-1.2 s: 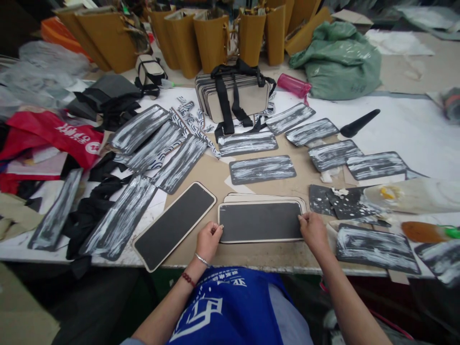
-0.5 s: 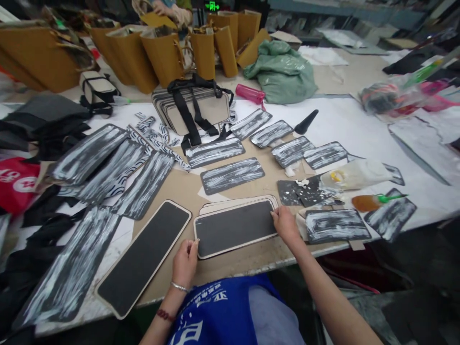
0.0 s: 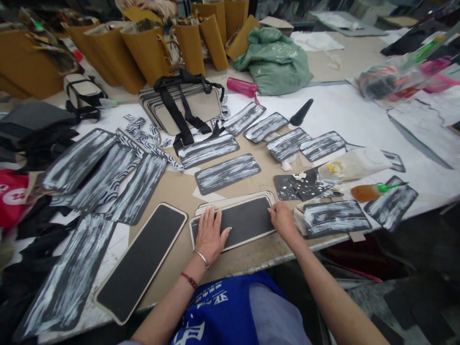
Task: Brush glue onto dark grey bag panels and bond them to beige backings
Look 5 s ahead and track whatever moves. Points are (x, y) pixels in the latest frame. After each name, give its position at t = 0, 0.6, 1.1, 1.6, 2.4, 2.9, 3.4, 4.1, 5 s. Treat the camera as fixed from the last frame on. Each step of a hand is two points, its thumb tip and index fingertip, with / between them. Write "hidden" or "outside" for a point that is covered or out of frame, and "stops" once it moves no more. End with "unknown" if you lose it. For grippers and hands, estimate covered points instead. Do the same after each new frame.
dark grey panel with beige backing: (237, 223) (237, 224) (235, 225) (238, 223) (233, 226) (229, 230) (230, 230) (223, 230) (132, 260)
left hand: (226, 228)/(220, 211) (232, 229)/(225, 210) (232, 229)/(226, 210) (232, 230)/(227, 210) (192, 241)/(190, 229) (191, 232)/(193, 233) (192, 233)/(192, 238) (188, 238)/(190, 233) (80, 318)/(93, 311)
right hand: (271, 209)/(272, 212) (272, 209)/(271, 211) (240, 205)/(241, 188) (251, 198)/(254, 183) (270, 213)/(271, 213) (266, 215)/(271, 222) (268, 214)/(269, 219) (263, 231)/(265, 246) (169, 233)/(181, 231)

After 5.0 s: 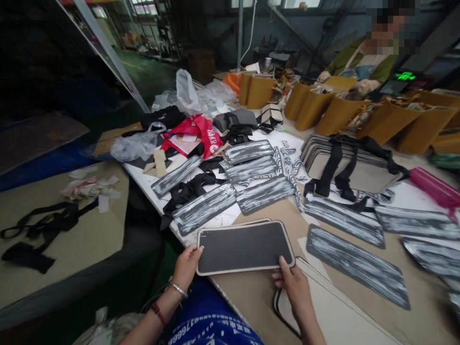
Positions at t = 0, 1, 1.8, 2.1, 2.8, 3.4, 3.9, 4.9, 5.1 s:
glue-coated dark grey panel: (205, 208) (194, 197) (219, 221) (230, 227) (302, 284) (335, 340) (339, 335) (329, 330) (328, 329)
left hand: (203, 246)/(202, 246) (169, 205)/(167, 211) (211, 231)/(212, 240) (214, 241)/(218, 238) (244, 233)/(244, 233) (291, 297)/(280, 297) (296, 299)/(287, 304) (290, 299)/(282, 304) (291, 301)/(283, 305)
right hand: (281, 261)/(280, 266) (275, 266)/(273, 269) (229, 247)/(228, 249) (257, 265)/(252, 262) unknown

